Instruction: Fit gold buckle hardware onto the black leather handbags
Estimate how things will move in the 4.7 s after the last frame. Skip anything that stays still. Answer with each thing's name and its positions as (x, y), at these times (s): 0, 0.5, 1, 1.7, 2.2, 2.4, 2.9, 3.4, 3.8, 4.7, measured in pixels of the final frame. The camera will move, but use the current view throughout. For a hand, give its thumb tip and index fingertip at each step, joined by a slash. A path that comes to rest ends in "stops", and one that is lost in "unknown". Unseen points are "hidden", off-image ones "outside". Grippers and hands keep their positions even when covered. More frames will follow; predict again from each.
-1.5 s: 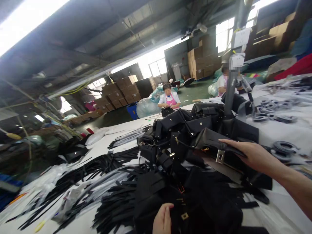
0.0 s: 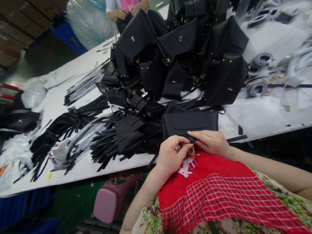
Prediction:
left hand: (190, 145)/(189, 145) (185, 150)/(184, 154) (189, 147)/(185, 149) (181, 146)/(183, 147) (183, 147)/(181, 152) (180, 149)/(181, 153) (182, 149)/(182, 153) (189, 154)/(184, 152) (189, 153)/(189, 157) (195, 154)/(195, 152)
right hand: (196, 142)/(189, 134) (196, 141)/(189, 134) (194, 143)/(188, 136) (187, 144)/(182, 136) (189, 143)/(186, 142) (188, 144)/(187, 144) (186, 145)/(187, 146) (187, 142)/(186, 143) (187, 142)/(185, 142) (194, 147)/(189, 143)

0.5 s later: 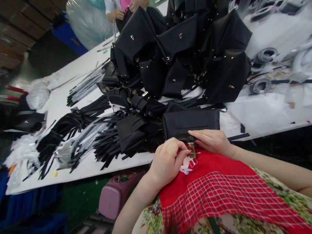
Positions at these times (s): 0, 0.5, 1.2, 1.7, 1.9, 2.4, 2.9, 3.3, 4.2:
left hand: (185, 149)/(184, 153) (189, 146)/(186, 148) (182, 145)/(183, 146) (183, 146)/(182, 151) (180, 149)/(182, 152) (183, 148)/(183, 152) (190, 153)/(185, 151) (190, 152)/(190, 156) (196, 154)/(196, 151)
right hand: (196, 140)/(189, 134) (195, 142)/(188, 135) (188, 144)/(182, 135) (190, 143)/(186, 141) (188, 143)/(188, 143) (187, 144)/(187, 145) (188, 141)/(186, 142) (188, 141)/(185, 141) (194, 146)/(190, 142)

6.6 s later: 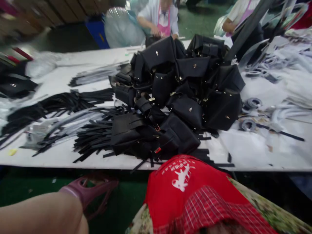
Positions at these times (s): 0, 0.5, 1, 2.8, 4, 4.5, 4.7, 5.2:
black leather handbag: (188, 111) (188, 111) (187, 111) (190, 152) (191, 153) (192, 157) (193, 159) (191, 157)

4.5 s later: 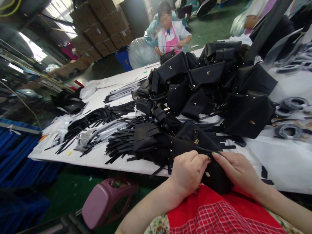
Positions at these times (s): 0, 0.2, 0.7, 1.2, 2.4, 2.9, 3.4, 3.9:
black leather handbag: (202, 161) (204, 163) (202, 162) (203, 159) (216, 158) (216, 159) (217, 154) (214, 146)
left hand: (209, 163)/(208, 160) (210, 163)/(207, 166) (198, 170)/(202, 167) (201, 171)/(198, 173) (175, 153)/(175, 154) (179, 150)/(181, 150) (167, 145)/(167, 146) (159, 148)/(158, 157)
right hand: (214, 155)/(220, 170) (214, 156)/(218, 170) (214, 152)/(224, 167) (216, 148)/(221, 161) (231, 141)/(233, 153) (227, 139)/(230, 152) (231, 134)/(232, 143) (217, 139)/(218, 129)

